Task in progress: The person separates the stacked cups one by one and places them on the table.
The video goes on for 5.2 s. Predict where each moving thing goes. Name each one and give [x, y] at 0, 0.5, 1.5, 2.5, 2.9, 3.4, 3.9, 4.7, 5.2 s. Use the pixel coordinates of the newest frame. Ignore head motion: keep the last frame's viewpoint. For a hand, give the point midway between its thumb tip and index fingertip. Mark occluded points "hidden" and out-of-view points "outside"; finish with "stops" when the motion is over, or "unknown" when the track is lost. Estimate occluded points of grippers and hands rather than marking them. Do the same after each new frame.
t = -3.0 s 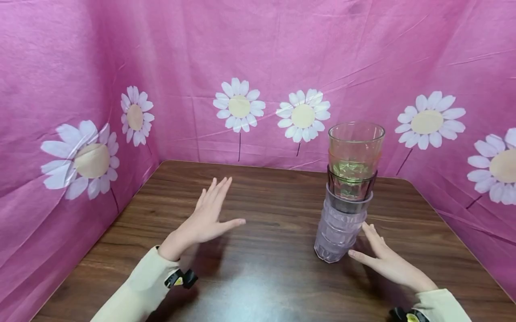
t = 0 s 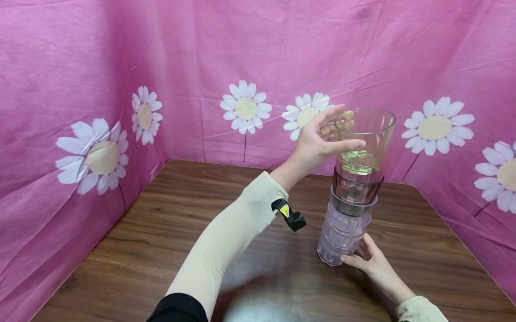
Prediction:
green translucent cup: [364, 140] [342, 115] [246, 149] [212, 181] stops
left hand: [360, 123] [335, 101] [244, 141] [211, 176] [205, 180] [204, 180] [197, 168] [251, 141] [318, 146]

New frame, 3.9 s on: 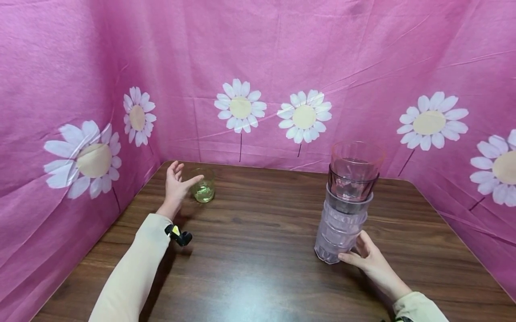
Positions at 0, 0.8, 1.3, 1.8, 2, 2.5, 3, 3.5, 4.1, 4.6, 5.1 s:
pink translucent cup: [356, 169] [356, 169] [356, 169] [356, 169] [357, 170] [358, 170] [362, 171] [365, 165] [356, 147] [326, 133] [290, 145]
left hand: [191, 169] [245, 140] [312, 144] [355, 154] [358, 156] [360, 158] [366, 161] [366, 154] [355, 132] [324, 123] [289, 136]

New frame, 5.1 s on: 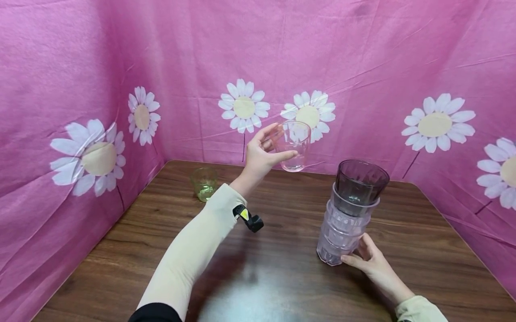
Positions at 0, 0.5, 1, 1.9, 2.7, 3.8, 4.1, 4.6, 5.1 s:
pink translucent cup: [293, 146] [271, 164] [253, 177] [242, 188] stops
left hand: [292, 136] [271, 156] [254, 171] [244, 184] [243, 183] [277, 154] [313, 156] [354, 167] [363, 176]

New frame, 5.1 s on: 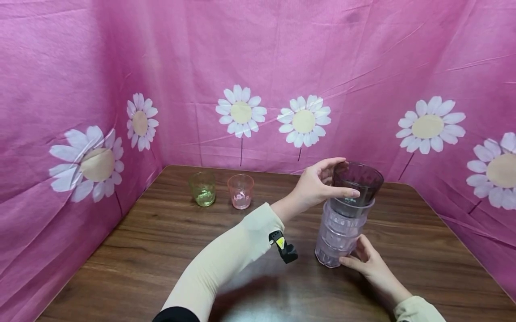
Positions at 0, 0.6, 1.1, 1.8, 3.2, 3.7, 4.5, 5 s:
dark gray translucent cup: [356, 189] [354, 179] [335, 153] [293, 165] [283, 197] stops
left hand: [358, 177] [356, 168] [334, 144] [295, 157] [287, 192] [286, 184] [341, 192] [351, 203]

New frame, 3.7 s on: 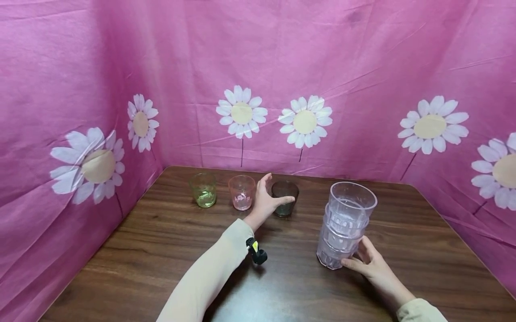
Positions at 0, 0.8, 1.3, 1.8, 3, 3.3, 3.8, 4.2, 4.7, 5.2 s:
clear faceted cup: [351, 208] [351, 208] [351, 208] [352, 208] [285, 187] [268, 200] [228, 214] [204, 217] [195, 219] [194, 219]
left hand: [287, 185] [342, 193] [353, 204] [353, 204] [284, 184] [266, 197] [226, 214] [202, 218] [192, 221] [189, 206]

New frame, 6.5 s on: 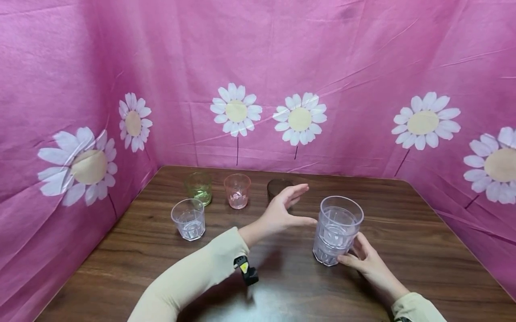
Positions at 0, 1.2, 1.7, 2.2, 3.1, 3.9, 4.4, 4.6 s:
left hand: [316, 203] [344, 216] stops

